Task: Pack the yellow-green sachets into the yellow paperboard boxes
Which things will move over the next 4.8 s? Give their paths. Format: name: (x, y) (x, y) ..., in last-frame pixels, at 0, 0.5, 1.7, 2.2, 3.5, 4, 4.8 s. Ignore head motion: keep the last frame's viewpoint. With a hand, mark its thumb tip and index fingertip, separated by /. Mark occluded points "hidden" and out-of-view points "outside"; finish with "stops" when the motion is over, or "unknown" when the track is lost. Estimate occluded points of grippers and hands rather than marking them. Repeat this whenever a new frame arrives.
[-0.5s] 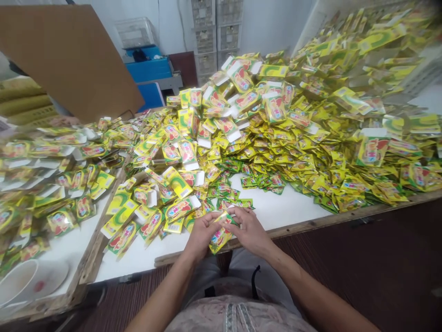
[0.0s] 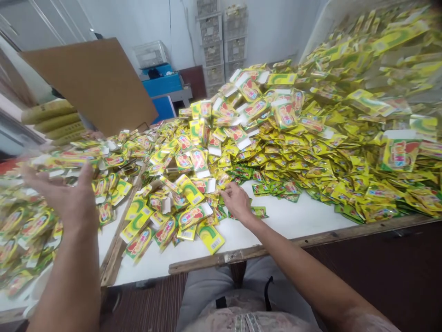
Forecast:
yellow paperboard box: (193, 216) (198, 216) (229, 240) (232, 234) (225, 237) (227, 238) (213, 228)
yellow-green sachet: (224, 183) (218, 188) (243, 224) (246, 220) hidden hidden hidden
yellow-green sachet: hidden hidden hidden (264, 202) (236, 222) hidden hidden
left hand: (94, 165)/(41, 160) (201, 220)/(194, 212) (230, 231)/(227, 230) (232, 226)/(229, 223) (231, 229)/(226, 221) (232, 228)/(228, 221) (220, 230)/(220, 230)
right hand: (221, 192)/(223, 190) (212, 195)/(216, 187) (243, 224)/(239, 223) (262, 208)/(262, 200) (237, 225)/(240, 226) (231, 232)/(233, 212) (222, 207)/(221, 201)

